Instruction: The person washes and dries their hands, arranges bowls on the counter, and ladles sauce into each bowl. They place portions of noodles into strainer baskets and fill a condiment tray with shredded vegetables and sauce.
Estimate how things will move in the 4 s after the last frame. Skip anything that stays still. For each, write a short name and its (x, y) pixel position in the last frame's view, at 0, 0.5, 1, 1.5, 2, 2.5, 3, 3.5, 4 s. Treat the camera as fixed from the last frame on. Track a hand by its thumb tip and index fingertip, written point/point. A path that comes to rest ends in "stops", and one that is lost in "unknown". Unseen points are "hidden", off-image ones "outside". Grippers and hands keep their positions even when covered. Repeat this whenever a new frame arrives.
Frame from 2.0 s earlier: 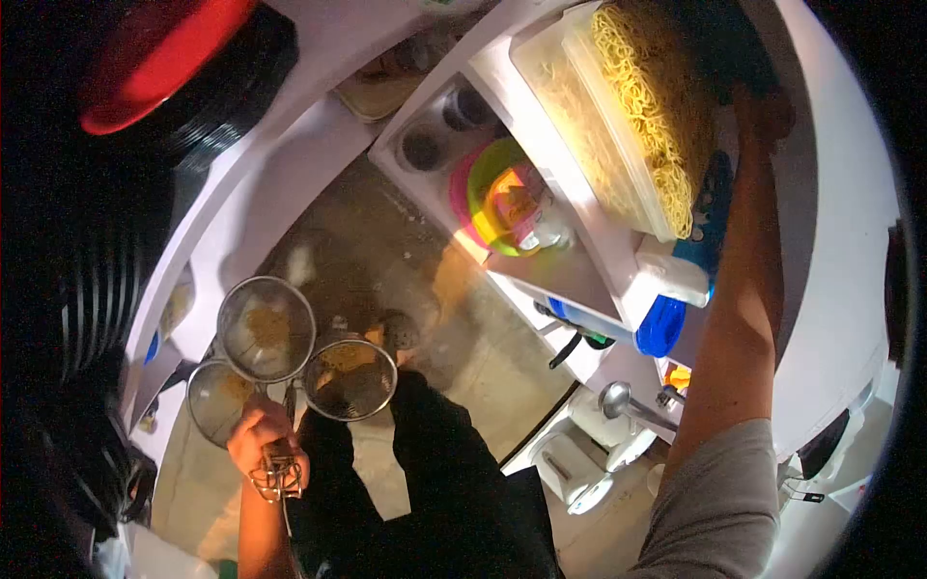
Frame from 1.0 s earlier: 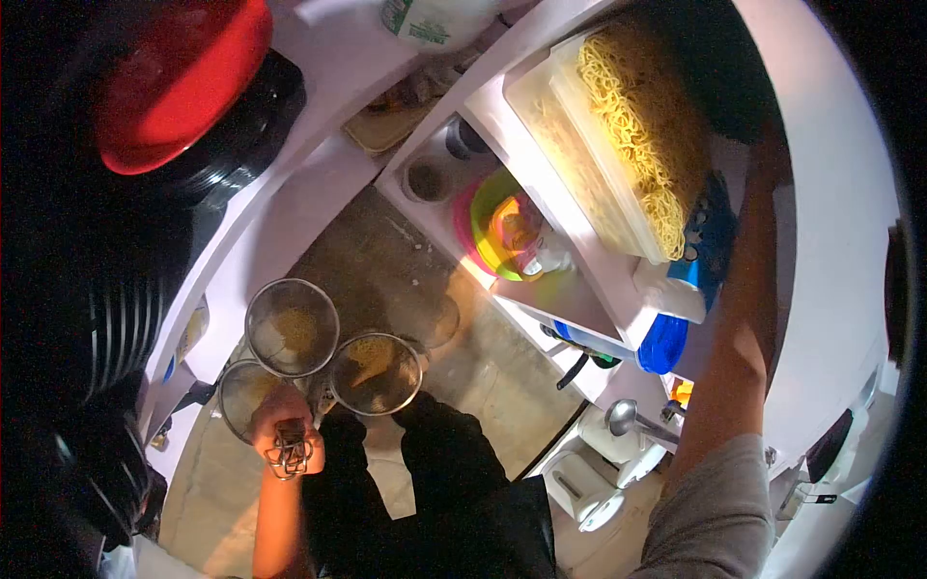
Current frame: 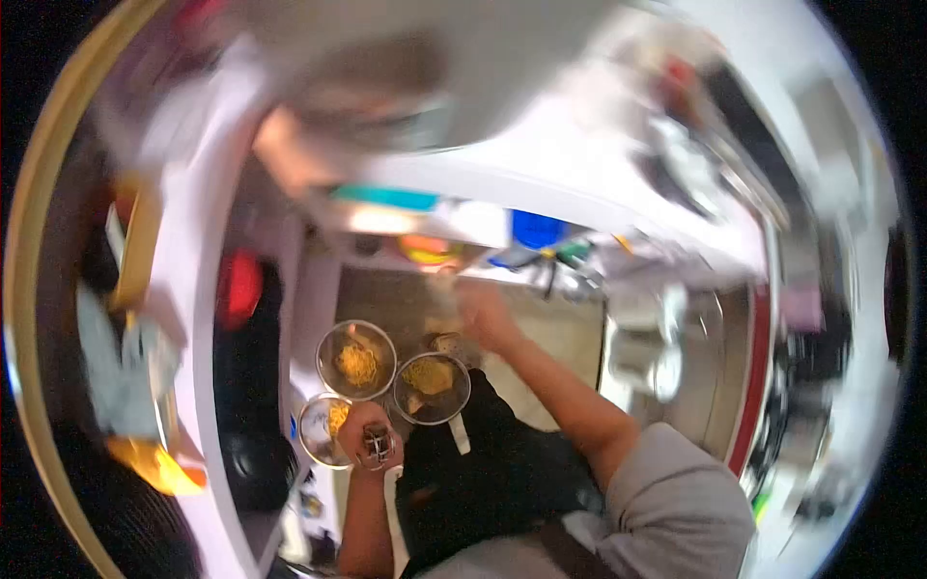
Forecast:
mesh noodle strainer basket: (432, 388) (742, 502) (753, 501) (796, 435) (808, 357) (743, 323) hidden hidden hidden
mesh noodle strainer basket: (356, 359) (773, 446) (779, 468) (807, 388) (763, 330) hidden hidden hidden hidden
mesh noodle strainer basket: (324, 430) (688, 377) (733, 420) (745, 370) (701, 299) (700, 286) (771, 309) (722, 328) (722, 328)
left hand: (392, 428)/(384, 422) (745, 478)/(754, 467) (776, 469)/(787, 458) (816, 370)/(817, 360) (763, 328)/(762, 325) (759, 310)/(761, 306) (821, 342)/(817, 330) (812, 398)/(813, 389) (826, 440)/(825, 449)
right hand: (469, 304)/(466, 287) (696, 506)/(699, 500) (757, 485)/(765, 477) (808, 412)/(806, 416) (820, 327)/(820, 334) (752, 292)/(756, 291) (796, 380)/(795, 376) (821, 480)/(817, 483) (812, 493)/(809, 494)

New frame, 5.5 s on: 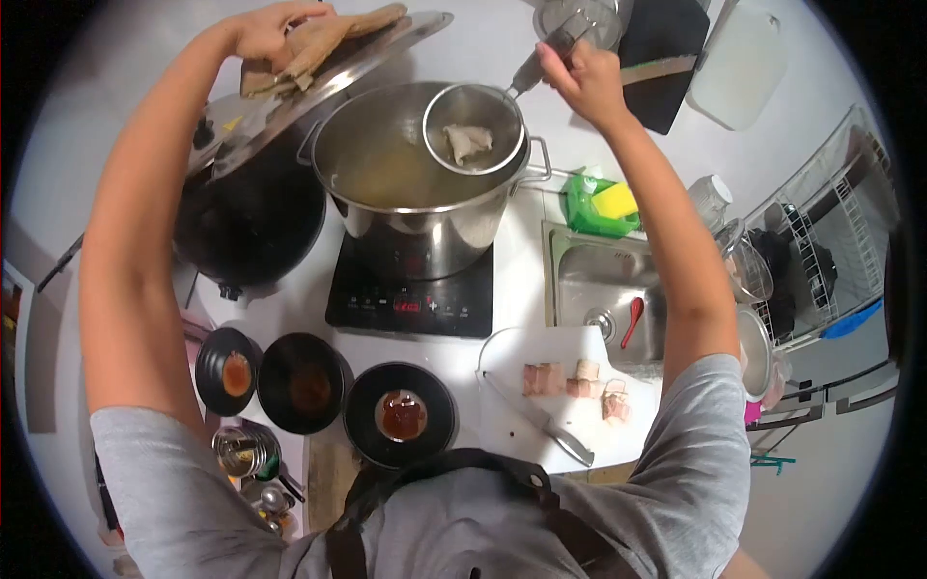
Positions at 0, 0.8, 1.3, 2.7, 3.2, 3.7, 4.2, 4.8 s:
steel stockpot lid: (319, 93) (312, 90) (376, 122) hidden hidden hidden hidden hidden
brown pot-holder cloth: (307, 51) (317, 49) (381, 76) hidden hidden hidden hidden hidden
left hand: (280, 73)/(330, 32) (290, 63)/(342, 27) (334, 90)/(391, 62) unknown
right hand: (535, 50)/(554, 58) (524, 46)/(539, 49) (493, 45)/(514, 47) unknown

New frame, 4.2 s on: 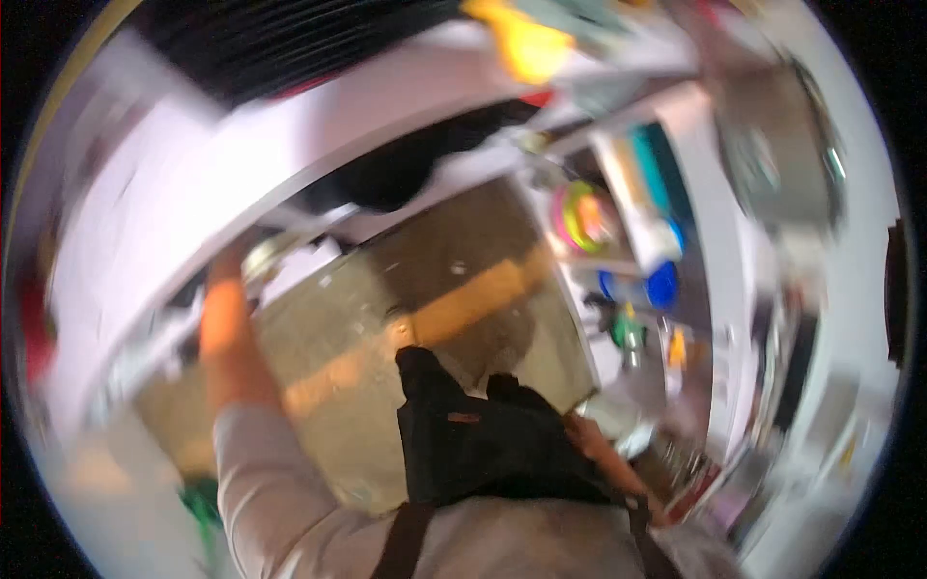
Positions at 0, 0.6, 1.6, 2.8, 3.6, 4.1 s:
black three-compartment condiment tray: hidden hidden (769, 411) (807, 372) (797, 377) (784, 402)
clear condiment caddy lid: (798, 377) (798, 377) (808, 379) (822, 368) stops
left hand: (259, 218)/(251, 192) (243, 223)/(228, 206) (784, 387)/(775, 399) (805, 385)/(810, 354) (796, 387)/(795, 375) (787, 407)/(784, 395)
right hand: (566, 427)/(565, 418) (563, 430)/(562, 423) (808, 401)/(812, 396) (811, 367)/(811, 368) (804, 400)/(802, 403) (764, 419)/(762, 421)

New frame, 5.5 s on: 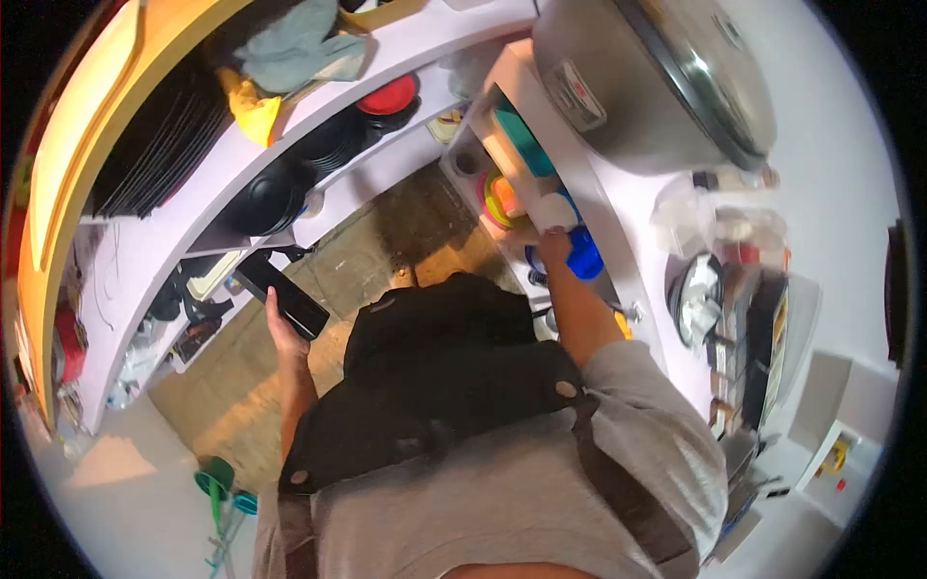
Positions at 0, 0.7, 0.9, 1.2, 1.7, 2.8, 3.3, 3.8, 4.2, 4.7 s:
black three-compartment condiment tray: (284, 295) (360, 260) (404, 225) (448, 211) (464, 241) (539, 508) (521, 537) (533, 540) (552, 540) (549, 542)
white paper tissue: (553, 213) (546, 212) (547, 217) (546, 228) (489, 209) (515, 530) (512, 547) (534, 550) (527, 552) (539, 544)
left hand: (271, 290)/(286, 287) (355, 249)/(369, 257) (404, 211)/(413, 223) (450, 197)/(455, 211) (470, 198)/(485, 213) (561, 502)/(537, 511) (539, 539)/(517, 541) (555, 539)/(526, 547) (568, 538)/(543, 547) (572, 535)/(542, 548)
right hand: (535, 234)/(545, 233) (546, 216)/(555, 215) (553, 215)/(562, 215) (563, 217)/(573, 217) (504, 252)/(511, 237) (512, 539)/(503, 535) (502, 537)/(510, 538) (524, 545)/(529, 544) stops

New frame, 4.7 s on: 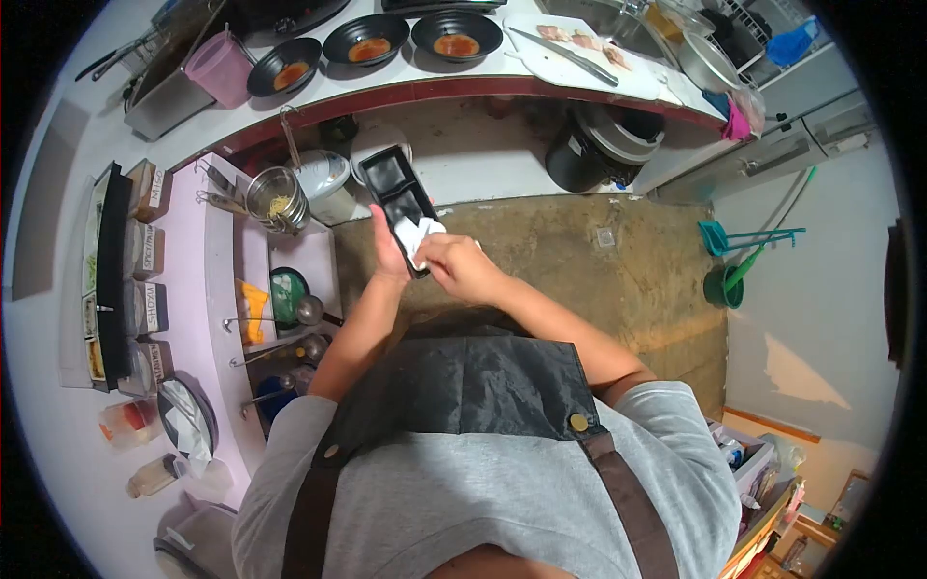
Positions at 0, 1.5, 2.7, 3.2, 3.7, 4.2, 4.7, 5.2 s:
black three-compartment condiment tray: (403, 208) (401, 231) (421, 227) (426, 239) (417, 234) (431, 249) (414, 244) (360, 229)
white paper tissue: (417, 236) (399, 249) (426, 247) (430, 258) (428, 221) (414, 204) (393, 203) (392, 195)
left hand: (363, 206)/(420, 195) (365, 234)/(431, 223) (371, 230)/(437, 209) (387, 222)/(449, 216) (380, 220)/(436, 212) (396, 226)/(442, 217) (371, 226)/(423, 215) (313, 218)/(364, 196)
right hand: (437, 267)/(420, 260) (421, 271)/(408, 266) (450, 266)/(429, 253) (449, 266)/(434, 262) (437, 257)/(431, 247) (430, 223)/(421, 218) (417, 217)/(406, 211) (421, 221)/(404, 211)

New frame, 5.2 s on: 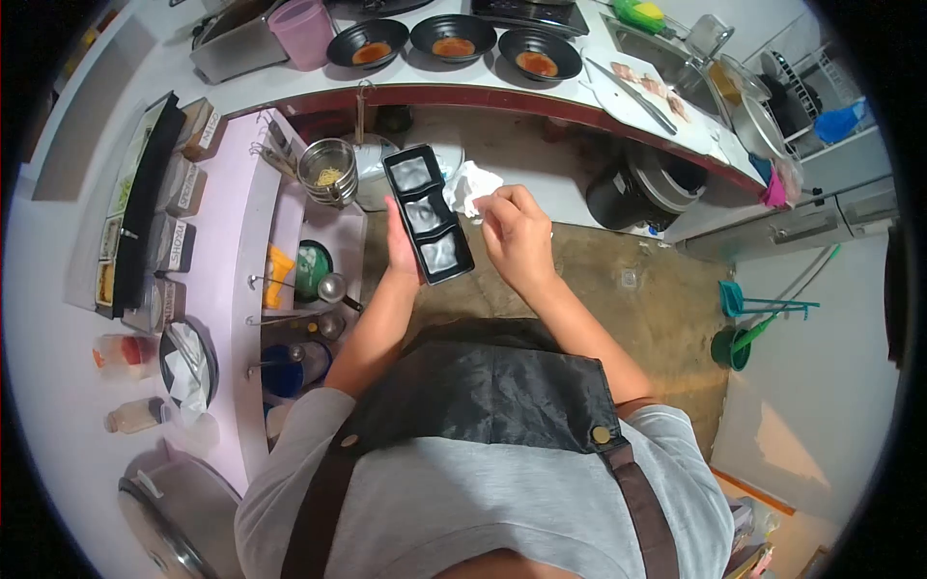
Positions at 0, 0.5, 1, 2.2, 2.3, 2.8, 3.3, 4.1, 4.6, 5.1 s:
black three-compartment condiment tray: (427, 214) (417, 208) (439, 218) (646, 153) (651, 147) (659, 139) (667, 137) (608, 200) (483, 243) (235, 278)
white paper tissue: (472, 188) (462, 215) (468, 198) (682, 169) (683, 171) (670, 176) (681, 165) (657, 222) hidden hidden
left hand: (383, 193)/(438, 184) (384, 199)/(442, 198) (409, 194)/(464, 199) (631, 131)/(651, 145) (635, 124)/(657, 139) (643, 116)/(662, 129) (651, 117)/(675, 132) (597, 174)/(610, 193) (454, 235)/(480, 229) (216, 296)/(235, 260)
right hand: (493, 219)/(481, 206) (431, 238)/(429, 221) (455, 231)/(453, 209) (686, 188)/(683, 179) (691, 191)/(688, 177) (686, 193)/(680, 186) (684, 185)/(682, 177) (665, 203)/(660, 202) (571, 207)/(571, 215) (141, 147)/(141, 142)

